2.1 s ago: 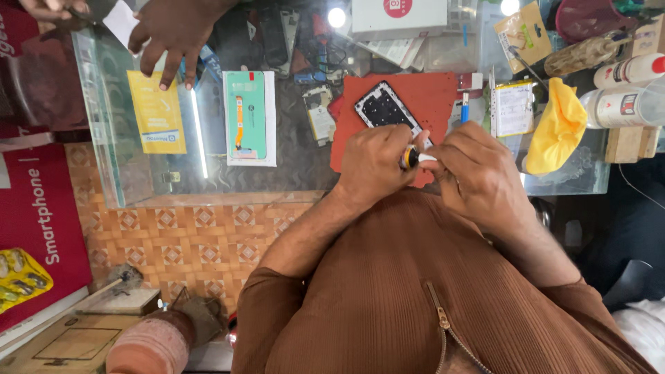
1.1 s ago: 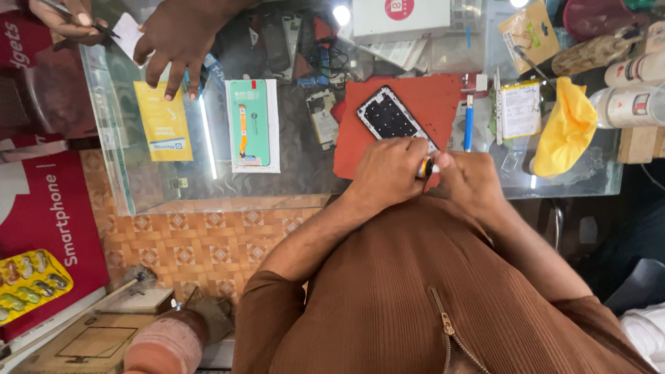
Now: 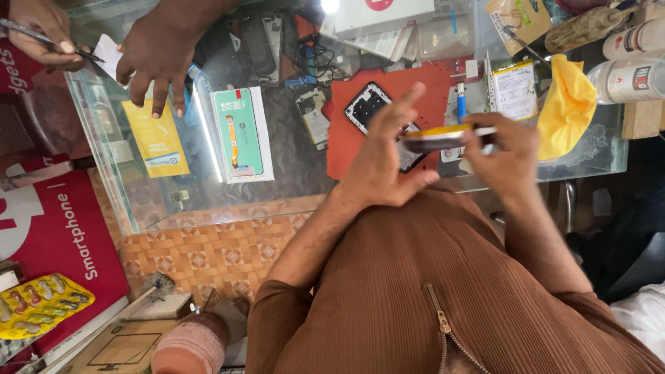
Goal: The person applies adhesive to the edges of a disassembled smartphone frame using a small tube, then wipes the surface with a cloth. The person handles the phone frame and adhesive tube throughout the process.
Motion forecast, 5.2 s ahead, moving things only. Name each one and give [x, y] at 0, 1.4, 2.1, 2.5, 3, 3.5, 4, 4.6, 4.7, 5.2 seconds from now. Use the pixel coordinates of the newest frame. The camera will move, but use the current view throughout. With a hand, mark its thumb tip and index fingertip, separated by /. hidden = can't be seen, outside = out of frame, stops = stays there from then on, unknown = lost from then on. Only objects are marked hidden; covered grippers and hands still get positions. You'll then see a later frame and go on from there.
small adhesive tube: [442, 136] [486, 133] stops
green-backed replacement phone screen: [237, 132] [237, 132] [238, 120] [245, 126] [372, 148] [388, 151] [373, 152] [368, 157] [380, 158] [405, 142]
clear protective film with red tab: [238, 96] [238, 96] [240, 93] [245, 93] [393, 123] [415, 121] [544, 81] [557, 51] stops
left hand: [429, 169]/[405, 111] [338, 111]/[318, 93] [264, 125]/[212, 120] [275, 122]/[225, 115] [395, 166]/[353, 132] [405, 168]/[366, 131] [399, 164]/[364, 122] [373, 172]/[371, 125] [385, 176]/[385, 122] [418, 177]/[405, 110]
right hand: [469, 129]/[470, 121] [424, 138]/[436, 99] [475, 106]/[486, 80] [475, 115]/[482, 98] [407, 143]/[412, 116] [422, 121]/[422, 111] [563, 70]/[583, 56] [504, 136]/[497, 110] [464, 176]/[435, 141] [412, 193]/[407, 134]

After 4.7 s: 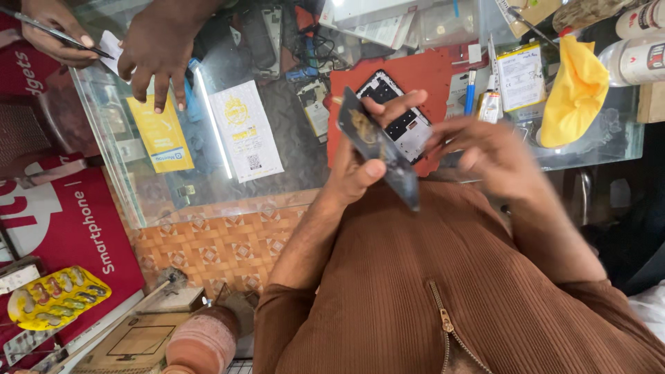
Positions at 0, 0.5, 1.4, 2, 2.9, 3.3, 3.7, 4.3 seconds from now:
disassembled smartphone frame: [398, 117] [398, 117] [402, 119] [408, 112] [390, 115] [391, 120] [384, 117] [382, 122]
green-backed replacement phone screen: [376, 146] [405, 131] [516, 88] [527, 85] [510, 84] [494, 93] [473, 111] [452, 131]
left hand: [385, 167]/[385, 112] [420, 167]/[406, 98] [356, 90]/[361, 88] [380, 93]/[367, 75] [371, 130]/[364, 78] [378, 135]/[367, 75] [372, 136]/[359, 72] [366, 153]/[353, 75]
right hand: [468, 165]/[439, 131] [415, 184]/[410, 125] [552, 116]/[482, 89] [570, 118]/[482, 86] [503, 118]/[491, 86] [477, 144]/[500, 83] [461, 161]/[481, 97] [449, 181]/[469, 115]

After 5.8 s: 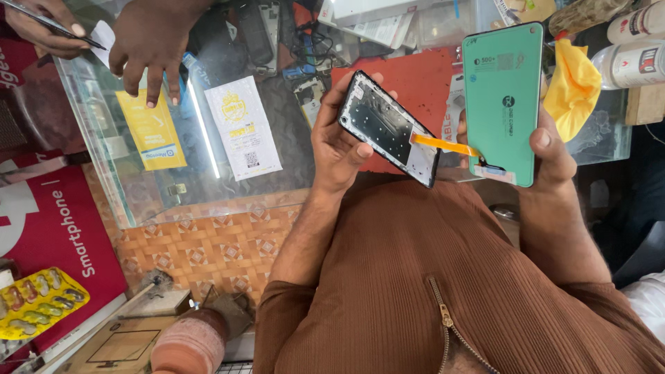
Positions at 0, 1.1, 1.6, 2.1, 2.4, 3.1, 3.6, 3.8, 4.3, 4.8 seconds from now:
disassembled smartphone frame: [390, 129] [396, 135] [398, 152] [401, 158] [402, 158] [409, 166] [413, 175] [412, 176] [410, 144] [387, 130]
green-backed replacement phone screen: [503, 105] [458, 132] [428, 132] [424, 135] [425, 136] [430, 144] [434, 155] [433, 159] [416, 136] [390, 122]
left hand: [371, 150]/[354, 76] [376, 163]/[357, 82] [403, 168]/[376, 82] [410, 171]/[385, 83] [411, 171]/[385, 82] [415, 186]/[392, 93] [422, 201]/[403, 102] [423, 205]/[405, 107] [387, 139]/[387, 85] [343, 108]/[364, 82]
right hand: [537, 136]/[478, 91] [461, 184]/[489, 106] [432, 185]/[450, 114] [427, 188]/[443, 119] [427, 191]/[436, 126] [435, 198]/[437, 137] [439, 206]/[441, 150] [439, 208]/[440, 152] [456, 199]/[435, 121] [431, 162]/[444, 149]

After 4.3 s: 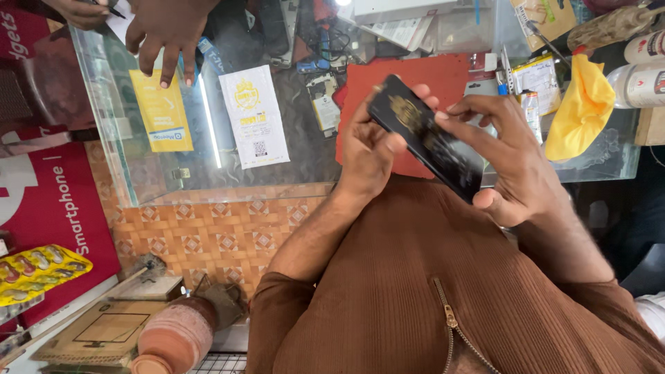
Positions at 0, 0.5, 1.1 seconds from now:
disassembled smartphone frame: [421, 145] [397, 130] [399, 128]
green-backed replacement phone screen: [427, 138] [402, 122] [402, 119]
left hand: [398, 139]/[401, 85] [355, 105]/[378, 81] [352, 105]/[375, 87]
right hand: [463, 203]/[448, 124] [439, 166]/[453, 153] [458, 149]/[463, 150]

